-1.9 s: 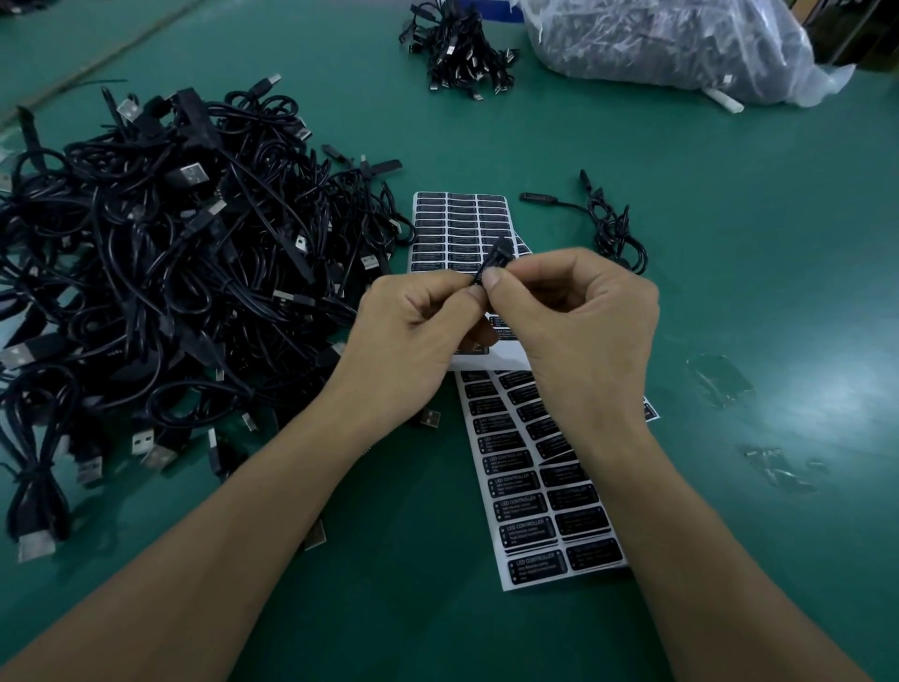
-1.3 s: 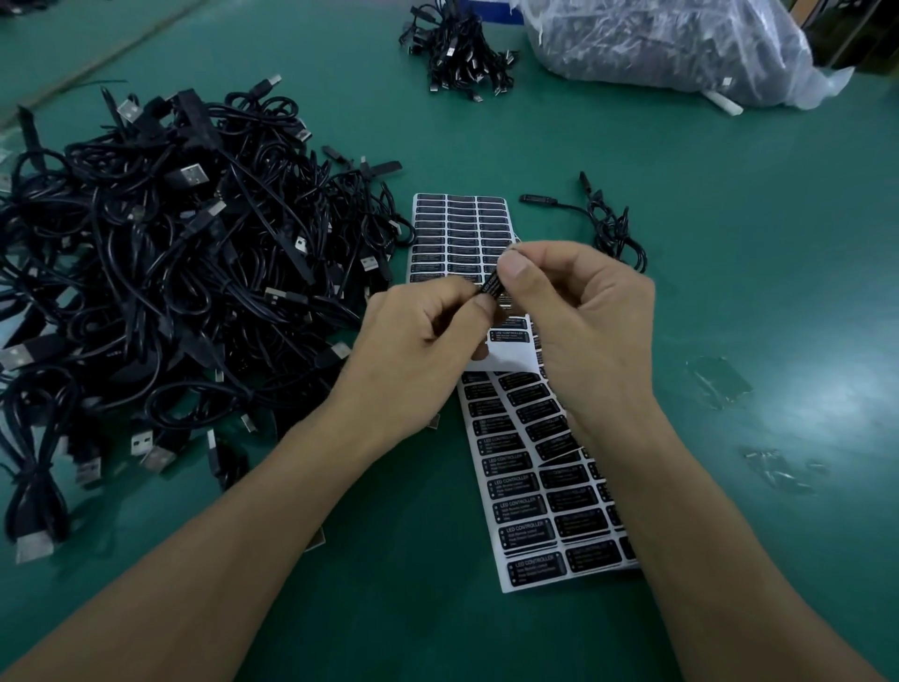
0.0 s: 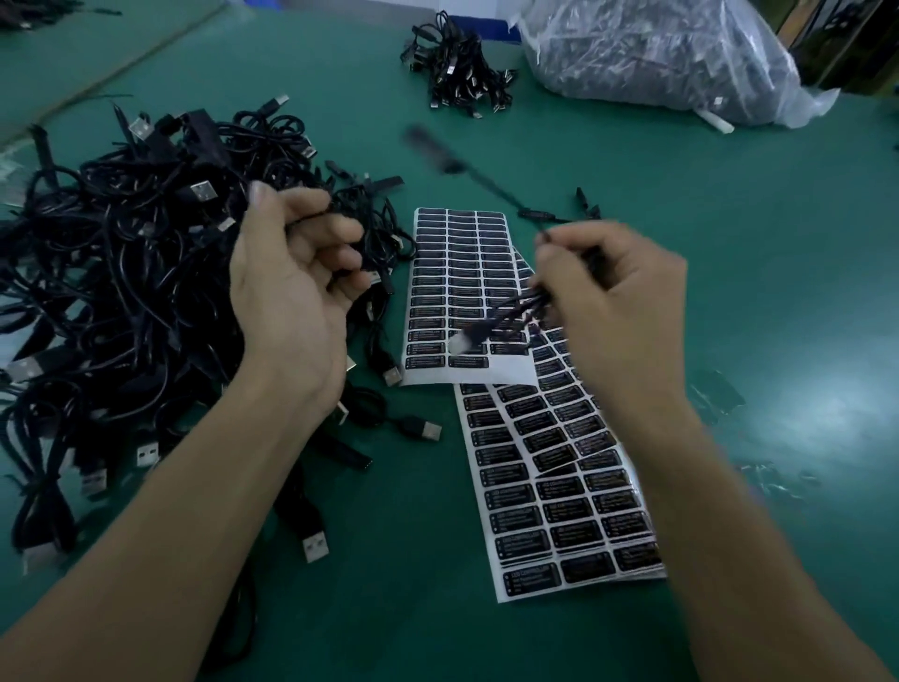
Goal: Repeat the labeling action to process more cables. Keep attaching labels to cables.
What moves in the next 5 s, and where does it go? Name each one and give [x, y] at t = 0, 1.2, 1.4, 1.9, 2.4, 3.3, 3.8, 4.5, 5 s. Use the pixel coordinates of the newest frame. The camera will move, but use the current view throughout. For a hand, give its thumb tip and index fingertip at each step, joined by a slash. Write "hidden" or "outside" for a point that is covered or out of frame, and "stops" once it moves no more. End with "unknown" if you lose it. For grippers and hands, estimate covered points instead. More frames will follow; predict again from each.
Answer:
black USB cable: [541, 288] [615, 258] stops
black USB cable: hidden hidden [393, 242] [414, 143] [428, 283] [366, 279] [499, 311] [435, 274] [462, 303]
sheet of black labels: [465, 295] [465, 295] [465, 295] [465, 295] [465, 295] [465, 295] [465, 295] [476, 293] [494, 290]
left hand: [267, 191]/[330, 208] [314, 223]/[353, 251] [324, 225]/[365, 257] [338, 224]/[376, 261] [385, 219]/[406, 232] [347, 258]/[355, 192] [494, 305]/[500, 325] [449, 267]/[446, 307] [518, 361]/[465, 331]
right hand: [540, 248]/[529, 247] [395, 236]/[382, 255] [370, 234]/[385, 250] [412, 170]/[415, 141] [452, 311]/[441, 291] [540, 293]/[533, 277] [502, 331]/[511, 302] [479, 346]/[508, 278] [509, 348]/[512, 270]

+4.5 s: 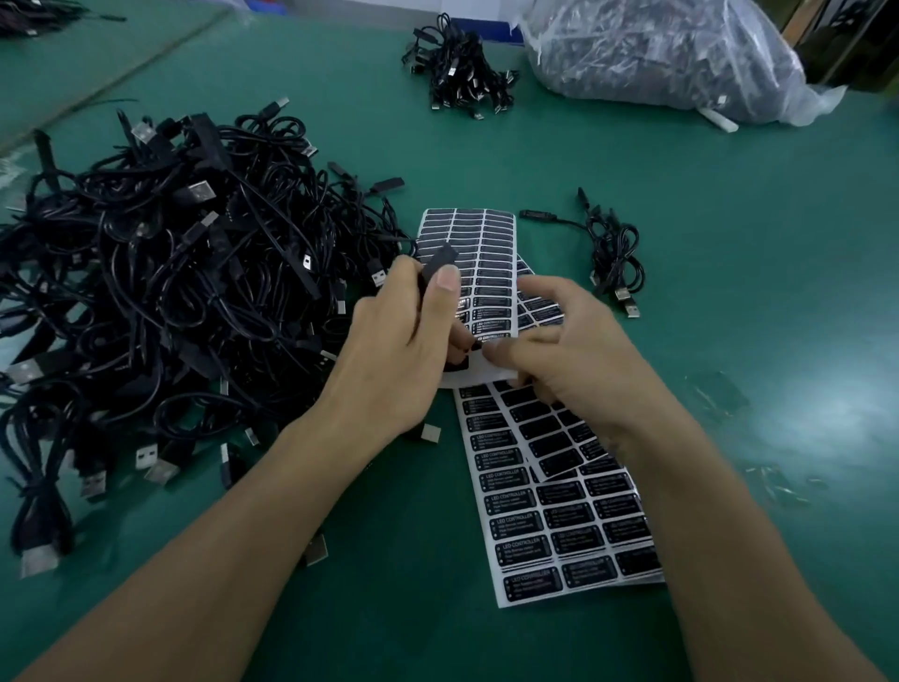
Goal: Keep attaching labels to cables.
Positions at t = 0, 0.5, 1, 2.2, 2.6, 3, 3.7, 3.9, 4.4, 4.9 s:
black USB cable: [434, 274] [461, 303] [454, 300] [408, 275] [409, 276] [409, 278] [462, 304] [462, 301] [484, 306] [478, 286]
sheet of black labels: [475, 293] [492, 289] [489, 292] [467, 272] stops
small black label: hidden hidden hidden [472, 335] [483, 308] [483, 304] [530, 242] [510, 240] [557, 229] [522, 262]
left hand: [448, 267]/[445, 307] [518, 362]/[464, 331] [502, 358]/[452, 334] [463, 321]/[413, 309] [469, 302]/[419, 309] [469, 316]/[417, 302] [496, 308]/[468, 337] [479, 299]/[465, 335] [473, 308]/[480, 346] [462, 290]/[483, 325]
right hand: [479, 347]/[509, 277] [510, 349]/[513, 270] [495, 349]/[511, 275] [470, 346]/[489, 334] [490, 309]/[483, 322] [493, 301]/[487, 312] [518, 272]/[529, 250] [491, 281]/[515, 240] [519, 282]/[561, 236] [511, 277]/[517, 276]

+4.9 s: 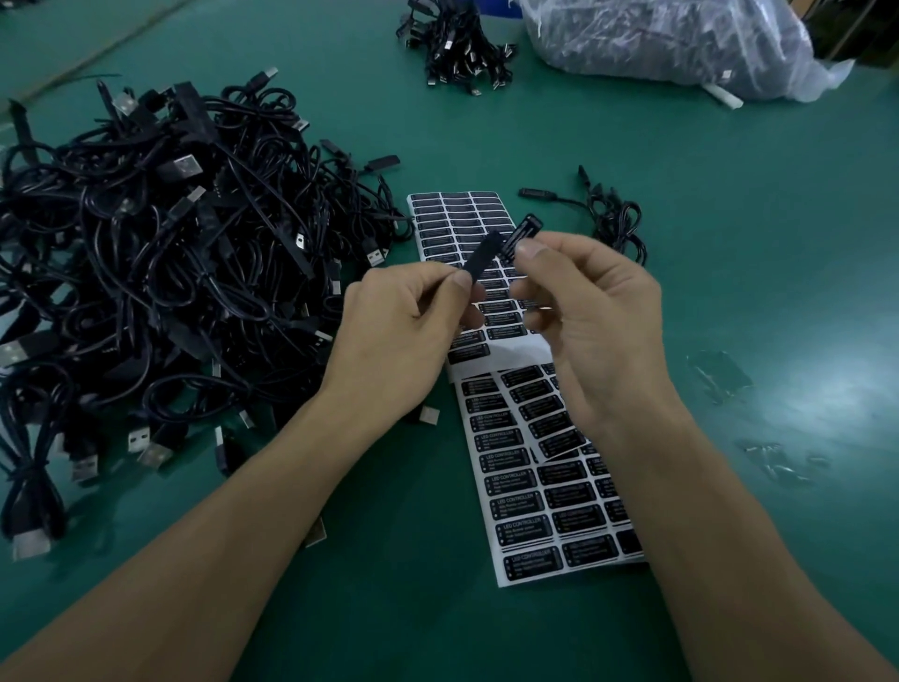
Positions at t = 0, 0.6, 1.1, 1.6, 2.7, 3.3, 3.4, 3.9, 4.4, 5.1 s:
black USB cable: [476, 264] [477, 277] [478, 276] [478, 276] [477, 277] [477, 274] [478, 273] [479, 270] [485, 282] [418, 313]
small black label: [521, 238] [489, 257] [488, 256] [487, 256] [487, 259] [490, 259] [490, 259] [490, 257] [490, 275] [325, 163]
left hand: [460, 268]/[481, 304] [476, 283]/[499, 299] [471, 279]/[501, 295] [472, 280]/[502, 292] [473, 277]/[497, 287] [475, 277]/[499, 287] [475, 277]/[498, 285] [476, 275]/[500, 287] [494, 280]/[489, 322] [344, 172]/[337, 187]
right hand: [510, 254]/[517, 252] [489, 271]/[486, 268] [490, 271]/[484, 271] [492, 270]/[486, 270] [488, 270]/[489, 269] [491, 269]/[494, 272] [489, 270]/[494, 271] [491, 260]/[518, 250] [511, 246]/[491, 269] [395, 333]/[403, 305]

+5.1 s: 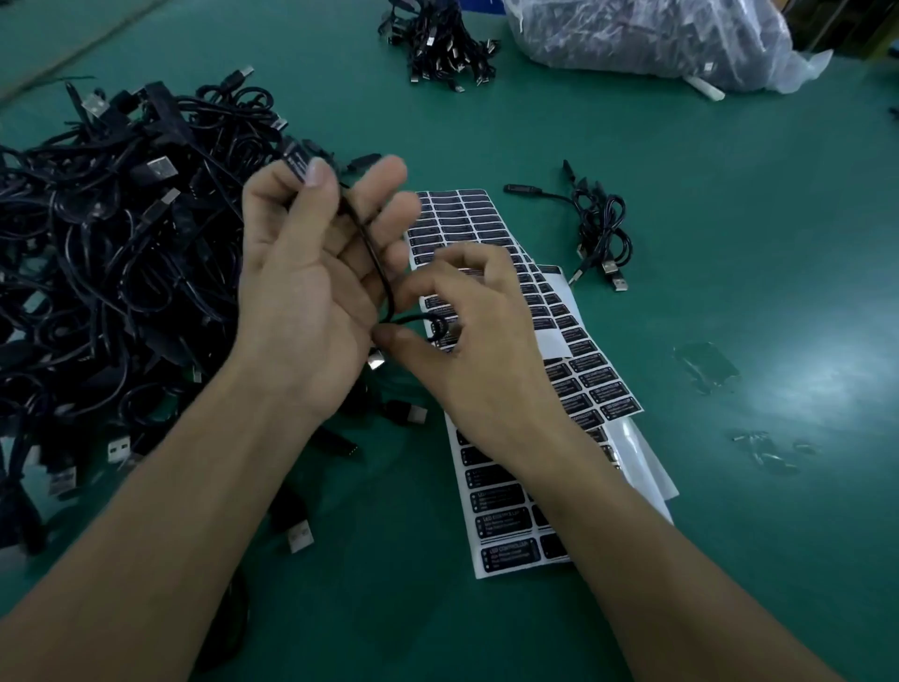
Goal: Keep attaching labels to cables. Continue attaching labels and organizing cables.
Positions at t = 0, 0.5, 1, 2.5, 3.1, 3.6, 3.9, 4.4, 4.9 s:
black USB cable: [398, 312] [449, 287] [626, 221] [600, 226] stops
black USB cable: hidden hidden hidden [366, 176] [362, 269] [346, 321] [361, 328] [366, 359] [369, 360]
left hand: [321, 170]/[314, 186] [278, 191]/[333, 187] [308, 200]/[344, 223] [293, 201]/[312, 240] [327, 184]/[370, 201] [354, 234]/[379, 203] [400, 236]/[441, 236] [437, 227]/[481, 295] [456, 225]/[480, 285]
right hand: [380, 333]/[387, 305] [458, 266]/[449, 257] [656, 191]/[645, 154] [411, 200]/[398, 186] [440, 306]/[420, 302] [445, 232]/[438, 229] [470, 194]/[437, 226] [481, 245]/[476, 228] [473, 254]/[468, 225]

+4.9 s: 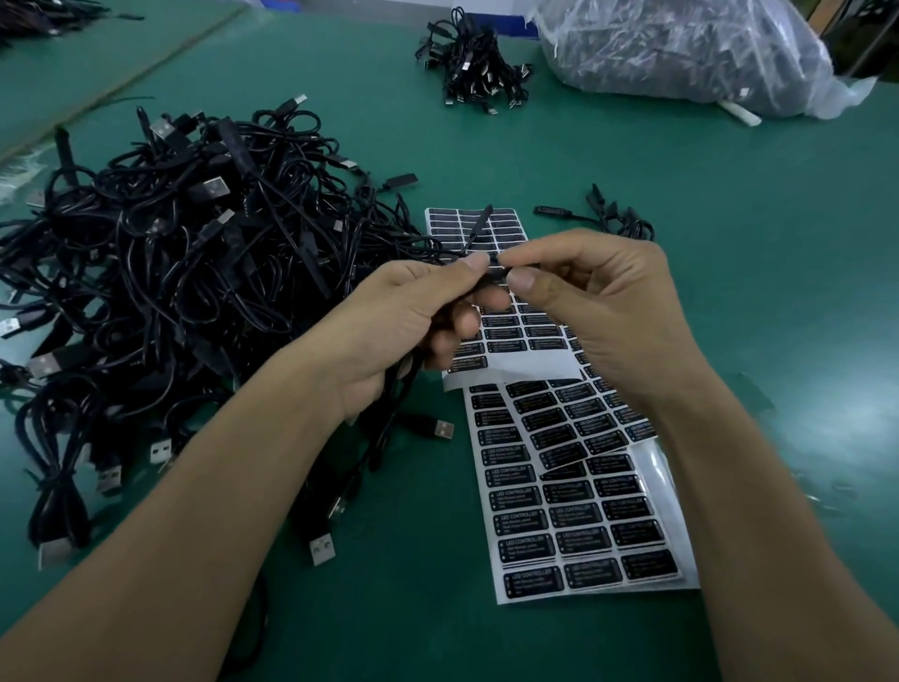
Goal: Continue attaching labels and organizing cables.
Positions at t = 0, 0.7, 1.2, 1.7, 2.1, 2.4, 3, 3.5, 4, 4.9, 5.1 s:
black USB cable: [400, 377] [382, 435] [369, 450] [367, 456] [365, 465] [368, 458] [368, 454] [374, 445] stops
sheet of black labels: [508, 307] [500, 295] [509, 291] [510, 287] [509, 290] [512, 289] [511, 289] [495, 298] stops
small black label: hidden hidden hidden hidden hidden hidden hidden [478, 339] [480, 331] [492, 303] [494, 309]
left hand: [491, 249]/[512, 308] [457, 272]/[442, 314] [507, 381]/[454, 325] [503, 365]/[440, 332] [500, 368]/[438, 338] [476, 361]/[433, 336] [470, 345]/[433, 324] [456, 323]/[412, 306] [462, 320]/[418, 305] [471, 329]/[422, 303] [475, 336]/[425, 305]
right hand: [507, 278]/[503, 249] [482, 344]/[543, 301] [507, 338]/[542, 285] [509, 342]/[525, 286] [502, 340]/[534, 293] [506, 338]/[542, 296] [517, 341]/[536, 294] [491, 351]/[550, 270] [487, 332]/[488, 334] [488, 306]/[486, 318] [491, 308]/[488, 323]

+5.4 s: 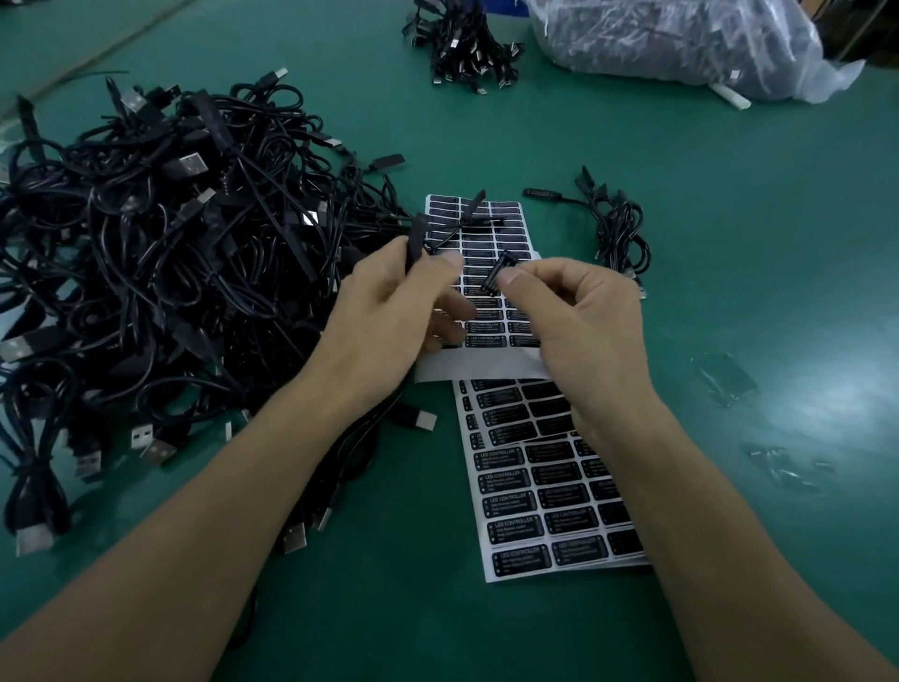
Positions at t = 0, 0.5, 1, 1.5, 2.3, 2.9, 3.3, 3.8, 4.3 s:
small black label: [499, 273] [547, 207] [529, 238] [503, 257] [493, 271] stops
left hand: [454, 255]/[446, 285] [478, 287]/[487, 329] [466, 278]/[473, 314] [484, 313]/[503, 316] [486, 312]/[494, 331] [486, 310]/[497, 326] [486, 301]/[487, 332] [474, 300]/[483, 332] [473, 296]/[487, 326]
right hand: [500, 269]/[496, 289] [498, 271]/[544, 217] [525, 248]/[525, 253] [506, 267]/[499, 278] [499, 272]/[495, 286] [500, 274]/[494, 286] [497, 276]/[493, 284] [496, 275]/[491, 283] [488, 273]/[495, 282]

